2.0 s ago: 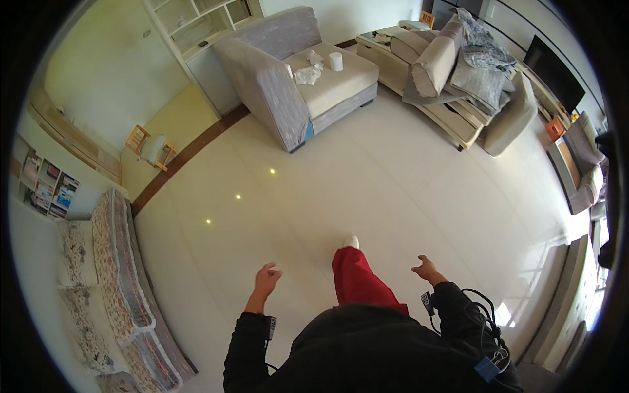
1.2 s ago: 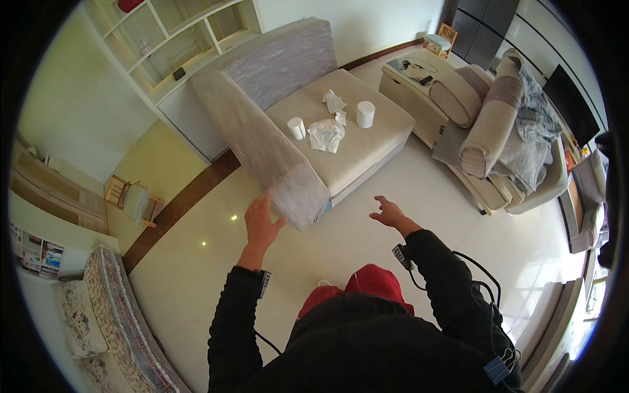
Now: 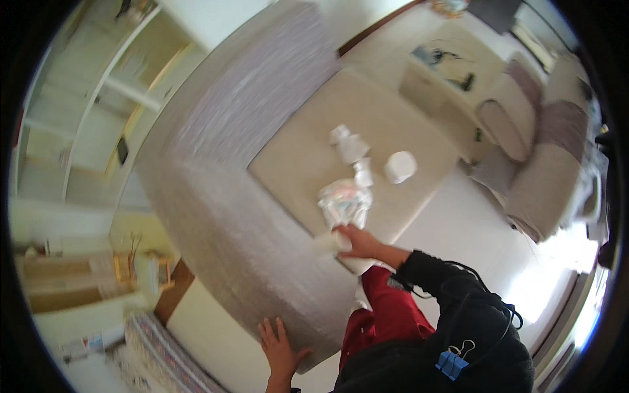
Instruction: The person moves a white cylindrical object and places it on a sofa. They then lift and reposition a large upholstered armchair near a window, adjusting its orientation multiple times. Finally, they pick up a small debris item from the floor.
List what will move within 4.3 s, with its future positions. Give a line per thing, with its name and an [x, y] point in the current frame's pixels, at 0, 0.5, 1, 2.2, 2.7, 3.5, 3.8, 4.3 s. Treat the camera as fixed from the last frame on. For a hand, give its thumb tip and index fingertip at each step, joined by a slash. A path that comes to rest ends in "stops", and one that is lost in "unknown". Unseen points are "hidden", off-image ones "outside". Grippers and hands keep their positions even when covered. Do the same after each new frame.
white toilet paper roll: [330, 243] [430, 375] outside hidden hidden hidden hidden hidden
right hand: [340, 255]/[335, 231] outside/[451, 375] outside unknown

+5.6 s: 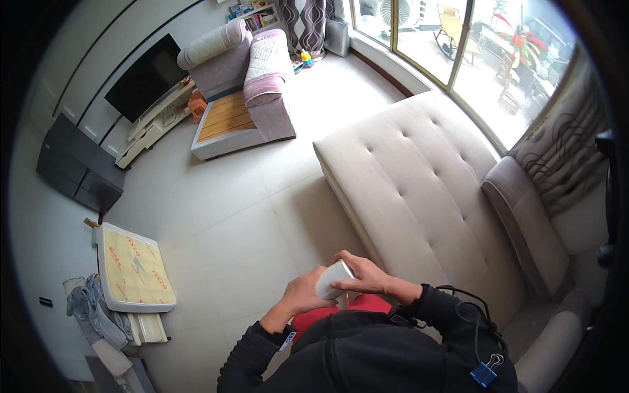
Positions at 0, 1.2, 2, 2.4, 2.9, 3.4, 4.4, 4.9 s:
white toilet paper roll: [334, 280] [296, 78] [340, 59] [375, 60] [408, 75] [414, 92] [407, 90] [419, 104]
left hand: [337, 301]/[327, 274] [290, 70]/[293, 66] [345, 53]/[350, 59] [368, 53]/[384, 59] [407, 69]/[417, 81] [416, 83]/[421, 98] [409, 82]/[416, 97] [421, 95]/[428, 112]
right hand: [334, 284]/[336, 263] [310, 79]/[306, 85] [335, 56]/[341, 65] [369, 60]/[375, 68] [402, 70]/[404, 82] [408, 87]/[409, 100] [401, 84]/[403, 100] [414, 97]/[415, 112]

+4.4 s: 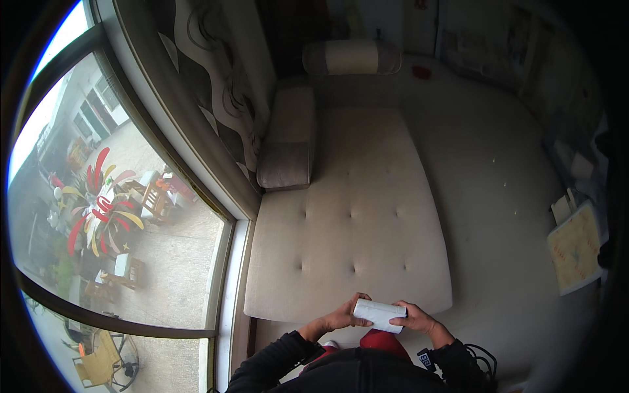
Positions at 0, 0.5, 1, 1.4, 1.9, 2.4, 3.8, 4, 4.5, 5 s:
white toilet paper roll: [379, 315] [386, 281] [385, 248] [389, 267] [452, 283] [517, 250] [430, 97] [429, 79] [386, 52] [386, 60]
left hand: [371, 324]/[372, 301] [377, 289]/[376, 270] [378, 253]/[376, 239] [382, 274]/[380, 254] [445, 290]/[445, 270] [516, 255]/[509, 243] [433, 98]/[423, 98] [431, 80]/[422, 79] [391, 51]/[385, 54] [393, 56]/[386, 62]
right hand: [390, 321]/[388, 309] [397, 284]/[394, 277] [396, 249]/[392, 248] [400, 271]/[396, 265] [460, 290]/[455, 281] [528, 254]/[520, 249] [466, 109]/[466, 111] [463, 108]/[463, 110] [429, 79]/[430, 80] [389, 63]/[388, 64]

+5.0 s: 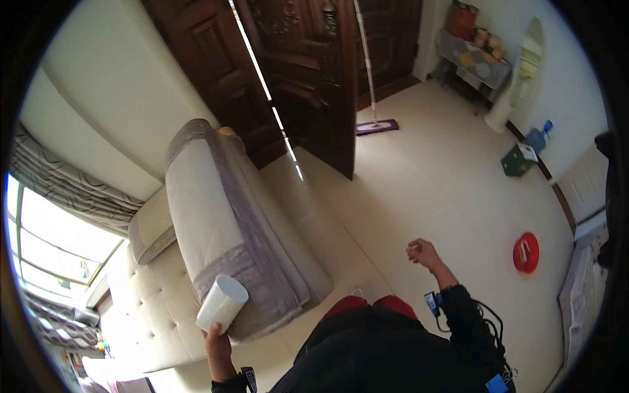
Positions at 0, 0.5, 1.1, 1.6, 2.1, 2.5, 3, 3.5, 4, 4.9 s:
white toilet paper roll: [222, 304] [236, 333] [243, 341] [245, 337] [248, 322] [250, 321] [250, 341] [263, 320] [179, 231] [193, 233]
dark carved wooden door: [310, 74] [310, 74] [305, 51] [265, 79] [229, 95] [228, 93] [234, 107] [222, 54] stops
left hand: [215, 326]/[206, 307] [243, 350]/[229, 347] [254, 351]/[242, 353] [256, 346]/[242, 352] [261, 328]/[241, 340] [263, 329]/[242, 341] [259, 347]/[245, 356] [281, 342]/[246, 337] [273, 366]/[257, 360] [307, 387]/[306, 386]
right hand: [407, 250]/[409, 247] [345, 61]/[361, 52] [335, 71]/[345, 64] [266, 105]/[276, 95] [219, 123]/[229, 112] [217, 125]/[226, 118] [225, 139]/[226, 126] [277, 265]/[240, 244] [187, 238]/[153, 208] [196, 250]/[161, 199]

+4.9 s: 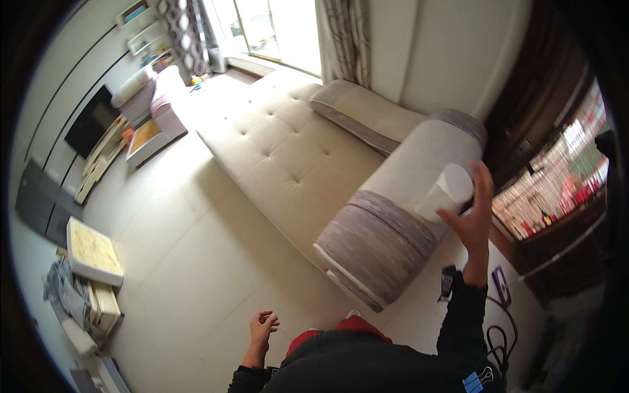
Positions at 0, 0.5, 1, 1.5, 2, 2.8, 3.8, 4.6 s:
left hand: [273, 315]/[271, 312] [239, 315]/[238, 316] [188, 258]/[188, 257] [143, 280]/[142, 281] [140, 215]/[140, 218] [147, 165]/[147, 169] [165, 96]/[163, 98] [167, 76]/[162, 76]
right hand: [440, 209]/[475, 164] [407, 244]/[437, 218] [197, 185]/[197, 175] [167, 133]/[169, 130] [197, 159]/[204, 158] [202, 106]/[205, 105] [214, 65]/[216, 65] [200, 61]/[201, 61]

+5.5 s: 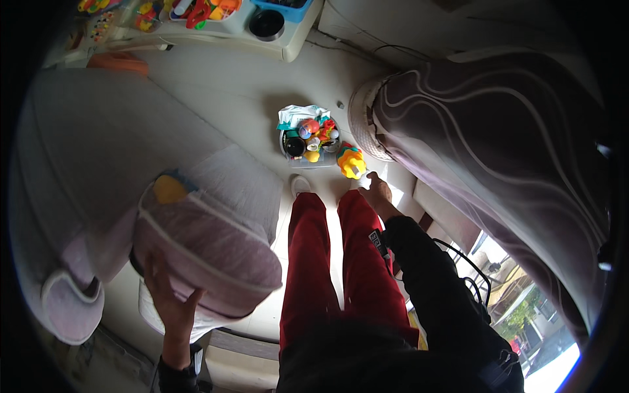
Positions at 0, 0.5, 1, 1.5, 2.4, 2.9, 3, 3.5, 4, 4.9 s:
yellow and multicolored stacking toy: [351, 162] [351, 163] [357, 160] [332, 79] [313, 48] stops
left hand: [207, 292]/[159, 253] [207, 298]/[153, 266] [210, 297]/[160, 266] [214, 299]/[169, 271] [213, 339]/[191, 321] [235, 317]/[196, 295] [236, 305]/[200, 275] [248, 285]/[208, 260] [244, 286]/[202, 259] [222, 295]/[181, 288]
right hand: [359, 191]/[368, 177] [355, 180]/[362, 173] [368, 165]/[373, 160] [350, 83]/[355, 77] [327, 41]/[328, 30] [345, 100]/[354, 76] [353, 127]/[359, 103] [399, 180]/[404, 156] [404, 186]/[407, 161] [395, 189]/[397, 169]

